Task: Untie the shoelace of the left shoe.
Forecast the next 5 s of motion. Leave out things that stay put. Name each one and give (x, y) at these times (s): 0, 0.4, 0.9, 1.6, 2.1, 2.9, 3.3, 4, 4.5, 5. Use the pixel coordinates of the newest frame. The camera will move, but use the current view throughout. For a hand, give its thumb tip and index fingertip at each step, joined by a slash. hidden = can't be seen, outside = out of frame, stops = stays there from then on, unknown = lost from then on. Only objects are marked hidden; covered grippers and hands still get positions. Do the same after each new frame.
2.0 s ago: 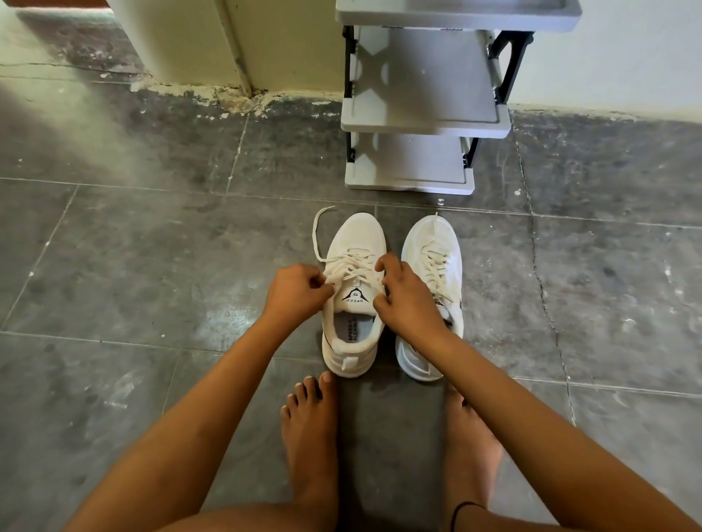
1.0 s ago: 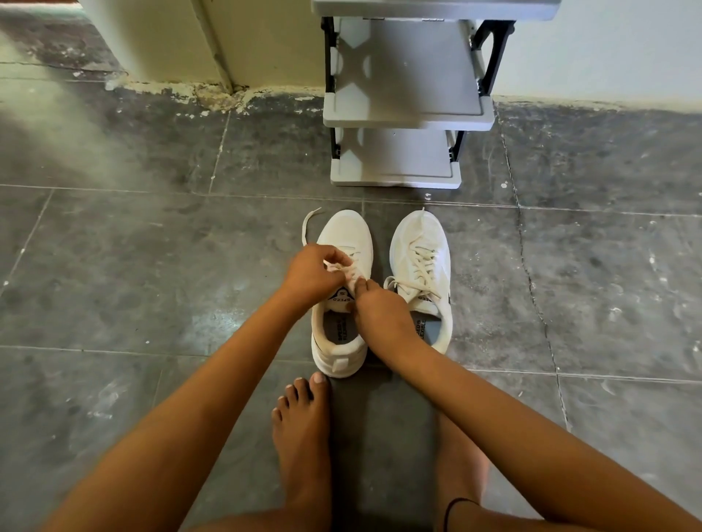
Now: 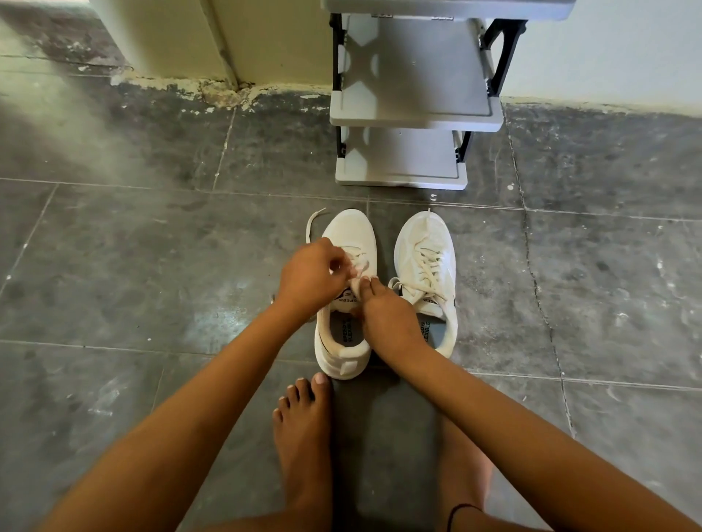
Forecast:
left hand: (353, 261)/(347, 260) (348, 279)/(346, 267) (349, 249)/(349, 248) (340, 289)/(345, 269) (332, 282)/(336, 276) (343, 277)/(339, 273) (347, 272)/(346, 259) (341, 285)/(330, 258) (331, 284)/(325, 266) (339, 276)/(339, 274)

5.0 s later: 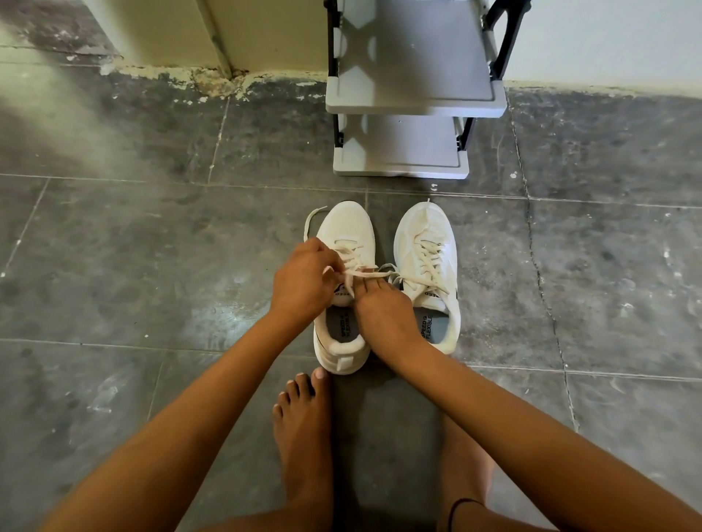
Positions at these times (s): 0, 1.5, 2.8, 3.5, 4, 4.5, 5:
white shoelace: (348, 260) (336, 256) (332, 254) (333, 255) (336, 255) (338, 257) (340, 251)
left hand: (337, 270)/(337, 268) (335, 273)/(327, 273) (335, 280)/(322, 288) (338, 281)/(326, 289) (339, 281)/(329, 286) (340, 279)/(328, 288) (325, 273)/(313, 286)
right hand: (360, 292)/(358, 265) (348, 269)/(347, 264) (331, 262)/(334, 259) (326, 241)/(330, 244) (340, 264)/(343, 264) (347, 272)/(347, 265) (343, 284)/(346, 262)

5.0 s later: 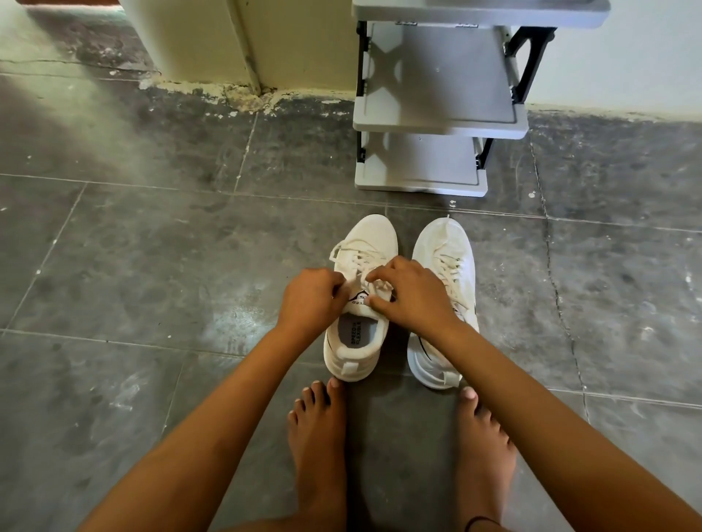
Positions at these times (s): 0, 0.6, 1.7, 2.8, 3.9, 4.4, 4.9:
left hand: (346, 283)/(334, 295) (354, 283)/(340, 293) (338, 283)/(338, 274) (362, 276)/(361, 269) (363, 275)/(362, 270) (364, 274)/(363, 263) (372, 258)/(368, 254)
right hand: (364, 295)/(367, 273) (361, 279)/(364, 270) (383, 288)/(385, 260) (374, 307)/(383, 270) stops

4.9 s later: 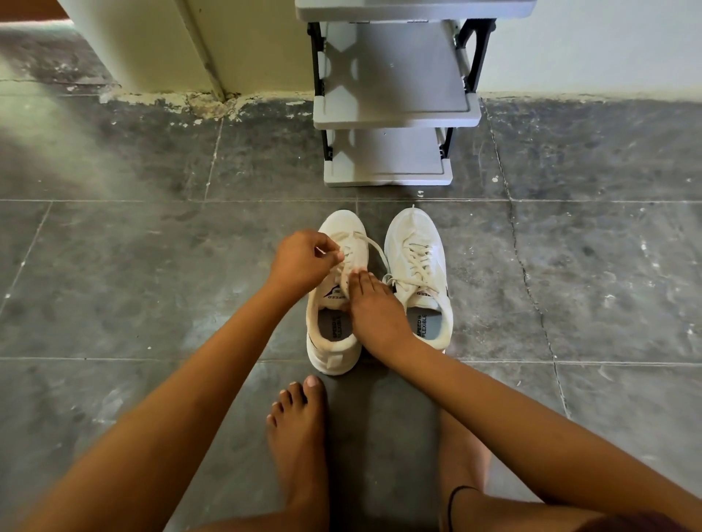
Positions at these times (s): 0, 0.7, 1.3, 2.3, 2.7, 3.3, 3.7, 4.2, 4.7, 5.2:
left hand: (342, 251)/(338, 248) (335, 275)/(338, 258) (337, 268)/(339, 251) (351, 188)/(345, 200) (329, 256)/(317, 219) (316, 274)/(318, 270) (322, 282)/(314, 285) (327, 284)/(318, 284) (328, 282)/(318, 284) (320, 283)/(308, 291)
right hand: (352, 296)/(355, 263) (353, 298)/(353, 263) (350, 300)/(351, 265) (347, 298)/(351, 265) (346, 297)/(350, 262) (353, 283)/(343, 251) (348, 292)/(334, 270) (333, 263)/(337, 265) (335, 256)/(335, 261) (347, 265)/(348, 260)

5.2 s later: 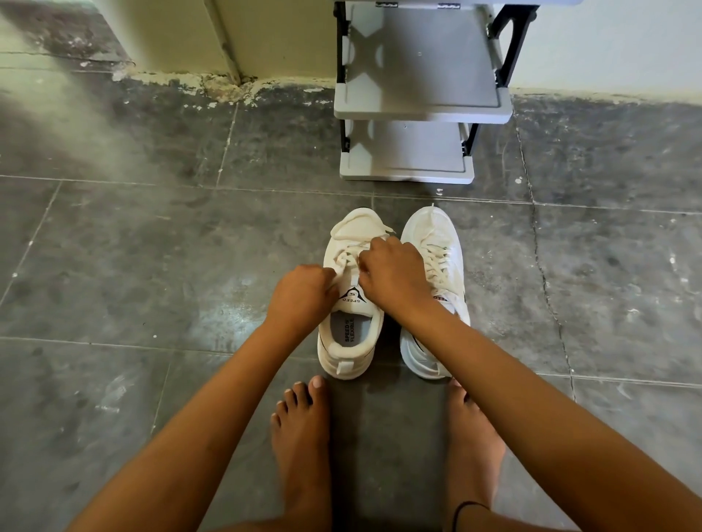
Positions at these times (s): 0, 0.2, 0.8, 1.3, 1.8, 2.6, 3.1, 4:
left hand: (333, 281)/(320, 289) (340, 280)/(323, 287) (349, 276)/(348, 272) (352, 274)/(351, 264) (354, 276)/(353, 269) (353, 277)/(350, 272) (355, 274)/(351, 272) (343, 268)/(346, 254)
right hand: (362, 264)/(362, 259) (343, 241)/(347, 248) (348, 249)/(351, 250) (354, 267)/(360, 259) (357, 274)/(358, 265) (351, 274)/(365, 264) (351, 234)/(349, 233) (354, 308)/(374, 264)

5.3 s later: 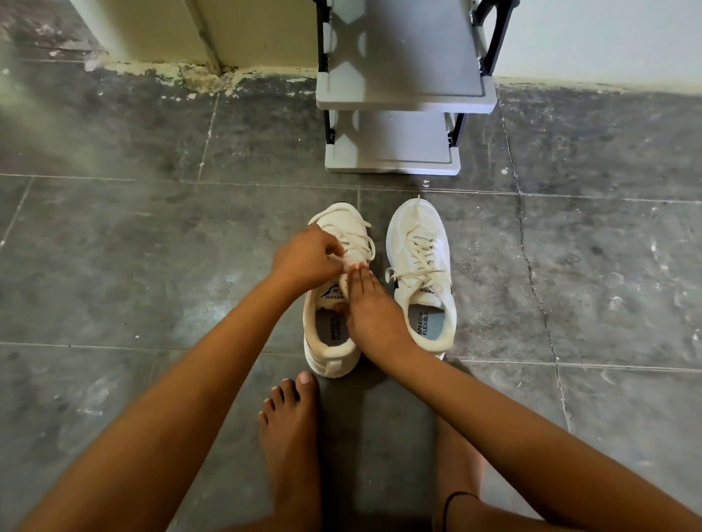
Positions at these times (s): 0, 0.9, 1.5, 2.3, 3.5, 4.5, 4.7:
left hand: (344, 260)/(344, 253) (334, 252)/(333, 252) (350, 247)/(347, 241) (359, 227)/(355, 233) (342, 259)/(339, 265) (341, 233)/(340, 238) (332, 269)/(333, 253)

